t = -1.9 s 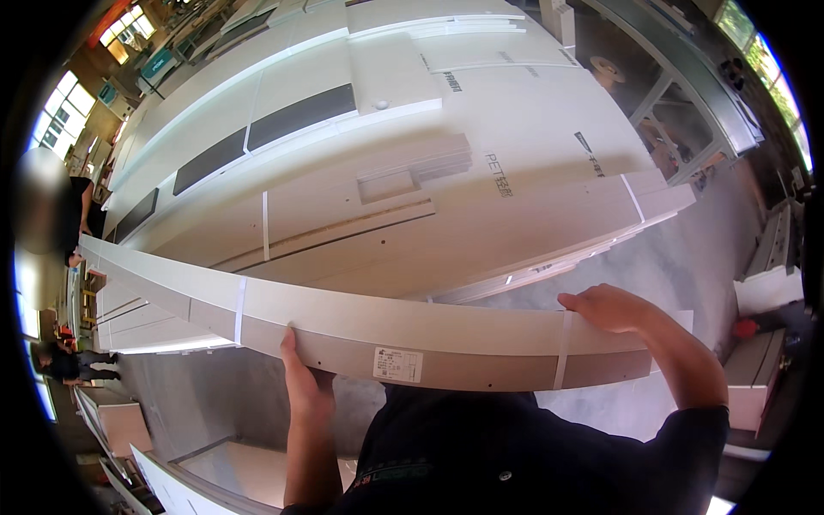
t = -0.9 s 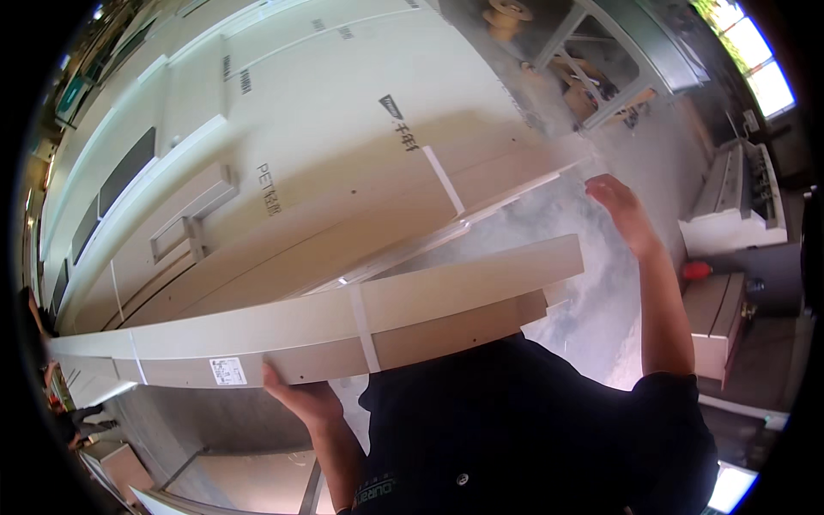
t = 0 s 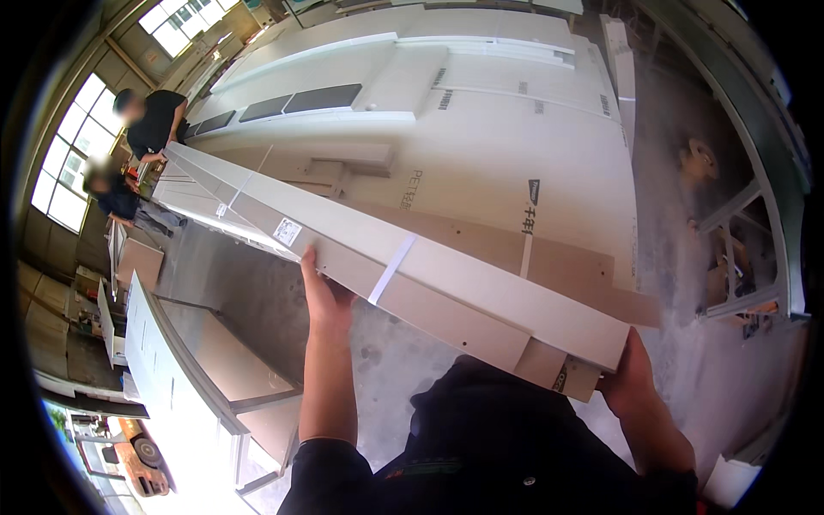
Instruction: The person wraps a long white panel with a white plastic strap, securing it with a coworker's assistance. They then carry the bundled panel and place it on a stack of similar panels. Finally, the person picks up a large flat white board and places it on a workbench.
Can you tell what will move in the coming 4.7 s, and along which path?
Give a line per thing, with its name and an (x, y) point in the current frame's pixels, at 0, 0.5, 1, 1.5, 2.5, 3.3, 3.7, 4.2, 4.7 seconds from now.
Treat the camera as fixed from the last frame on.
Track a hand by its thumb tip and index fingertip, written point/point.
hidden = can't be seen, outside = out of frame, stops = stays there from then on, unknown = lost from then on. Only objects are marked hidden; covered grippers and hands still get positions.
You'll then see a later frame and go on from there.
strapped bundle of long white panels: (309, 221) (356, 116) (386, 118) (392, 130) (392, 130) (425, 134) stops
left hand: (310, 249)/(337, 241) (385, 120)/(416, 139) (444, 187)/(423, 187) (441, 193)/(430, 194) (406, 244)/(388, 235) (403, 251)/(392, 237) stops
right hand: (624, 326)/(602, 325) (664, 139)/(641, 148) (616, 129)/(601, 135) (648, 128)/(649, 134) (626, 164)/(631, 148) (580, 181)/(582, 138) (583, 183)/(580, 136) (585, 185)/(579, 135) (590, 189)/(580, 138)

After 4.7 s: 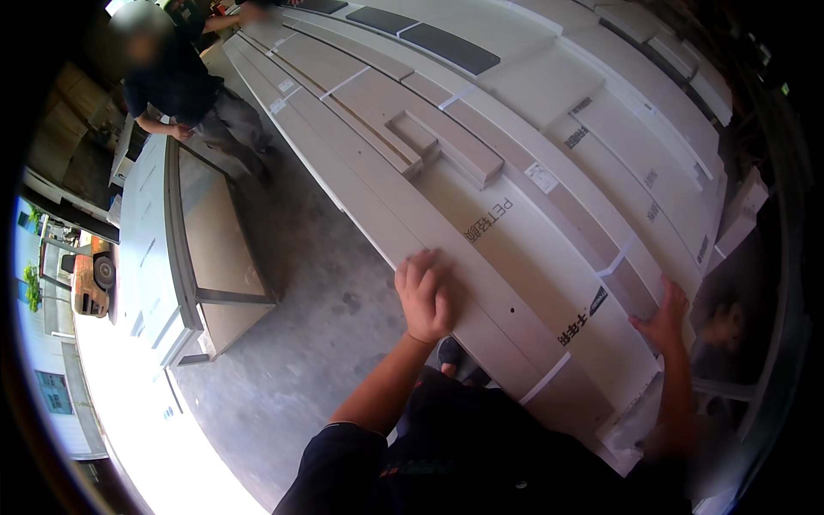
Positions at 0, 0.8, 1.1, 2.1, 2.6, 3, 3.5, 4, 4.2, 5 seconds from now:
strapped bundle of long white panels: (530, 158) (519, 149) (521, 150) (509, 143) (508, 141) (512, 141) (513, 145) (492, 79) stops
left hand: (445, 291)/(447, 267) (506, 165)/(484, 133) (513, 183)/(486, 138) (440, 211)/(423, 179) (411, 383)/(408, 382) (402, 355)/(399, 353) (396, 381)/(401, 376) (380, 385)/(378, 383) (376, 376)/(373, 375) (318, 359)/(322, 360)
right hand: (638, 321)/(667, 275) (637, 321)/(666, 268) (637, 325)/(666, 273) (633, 323)/(663, 271) (636, 320)/(665, 270) (634, 320)/(664, 268) (636, 319)/(662, 264) (636, 313)/(663, 264) (648, 314)/(674, 274) (432, 150)/(448, 120)

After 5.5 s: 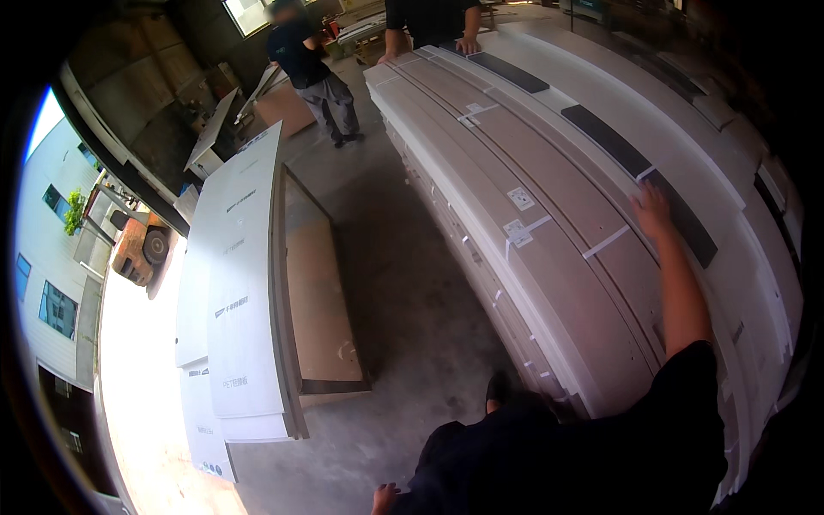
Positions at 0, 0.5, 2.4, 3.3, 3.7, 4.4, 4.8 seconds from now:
left hand: (393, 477)/(396, 478) (400, 379)/(400, 384) (346, 237)/(347, 235) (328, 187)/(330, 186) (323, 179)/(325, 179) (327, 177)/(329, 178) (329, 186)/(330, 192)
right hand: (629, 207)/(639, 190) (637, 222)/(646, 203) (376, 104)/(376, 94) (323, 100)/(327, 103) (317, 105)/(321, 112) (389, 58)/(394, 58) (345, 80)/(345, 80)

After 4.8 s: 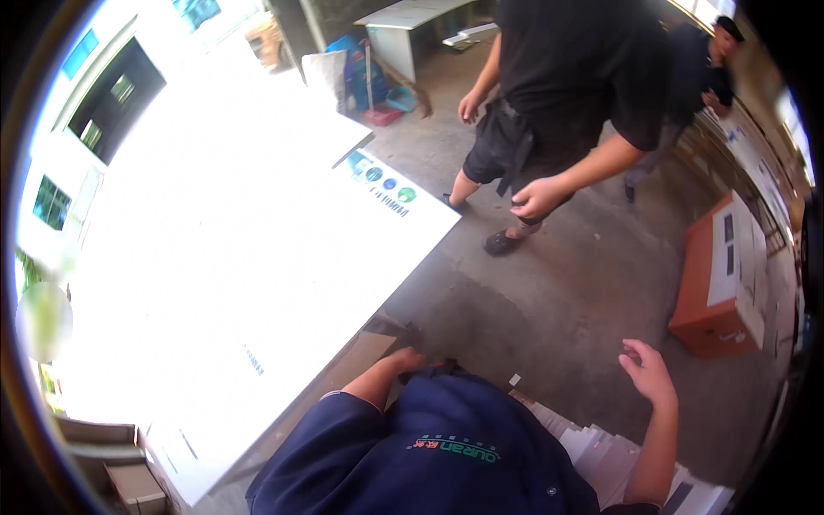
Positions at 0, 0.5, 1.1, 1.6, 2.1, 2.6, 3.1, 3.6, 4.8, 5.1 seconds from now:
large white board with printed film: (277, 315) (277, 315) (277, 315) (277, 315) (277, 315) (277, 315) (277, 315) (208, 433) stops
left hand: (421, 365)/(418, 361) (355, 415)/(360, 417) (375, 481)/(381, 483) outside/(352, 514) outside (186, 491)/(184, 489) (188, 477)/(179, 469) (188, 478)/(178, 473) stops
right hand: (623, 360)/(627, 343) (464, 339)/(458, 323) (428, 419)/(424, 407) (306, 484)/(304, 474) (219, 468)/(209, 456) (221, 463)/(213, 453) (248, 488)/(261, 484) (237, 473)/(247, 469) stops

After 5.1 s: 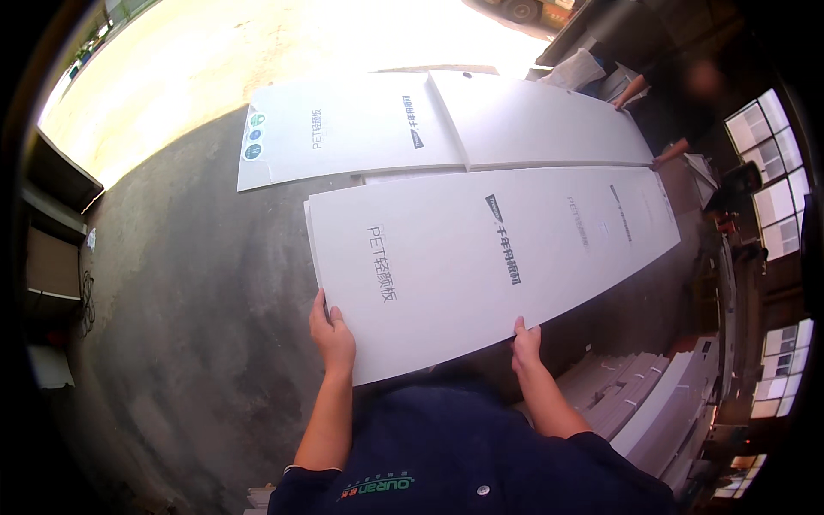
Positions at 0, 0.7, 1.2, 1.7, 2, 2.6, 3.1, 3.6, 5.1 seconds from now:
large white board with printed film: (509, 245) (524, 228) (542, 220) (563, 225) stops
left hand: (332, 310)/(321, 291) (321, 310)/(311, 292) (325, 305)/(302, 288) (530, 292)/(523, 264) (559, 286)/(555, 260) (588, 258)/(583, 241) (602, 243)/(596, 229) (616, 220)/(608, 212) (669, 219)/(664, 220)
right hand: (518, 317)/(520, 316) (505, 320)/(511, 321) (506, 330)/(503, 331) (587, 354)/(582, 354) (588, 365)/(585, 365) (600, 358)/(597, 358) (608, 333)/(605, 334) (607, 338)/(604, 339) (625, 330)/(622, 331)

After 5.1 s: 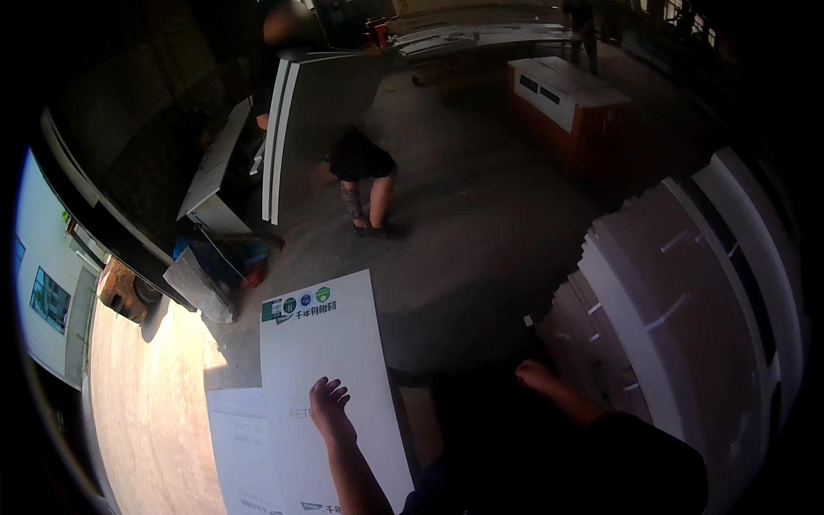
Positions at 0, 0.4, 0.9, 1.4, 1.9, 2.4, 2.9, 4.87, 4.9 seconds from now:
plain white panels with hinge holes: (315, 116) (315, 116) (315, 116) (315, 116) (315, 116) (315, 116) (315, 116) (574, 84) (573, 84)
left hand: (320, 386)/(326, 378) (356, 284)/(365, 285) (395, 162)/(404, 166) (419, 125)/(425, 131) (438, 98)/(442, 105) (462, 68)/(465, 74) (473, 57)/(476, 63) (521, 76)/(517, 78) (520, 76)/(517, 78)
right hand: (516, 372)/(516, 372) (492, 307)/(490, 308) (507, 197)/(505, 201) (516, 153)/(515, 155) (501, 96)/(500, 99) (516, 90)/(515, 93) (535, 75)/(534, 77) (553, 91)/(559, 96) (552, 91)/(559, 96)

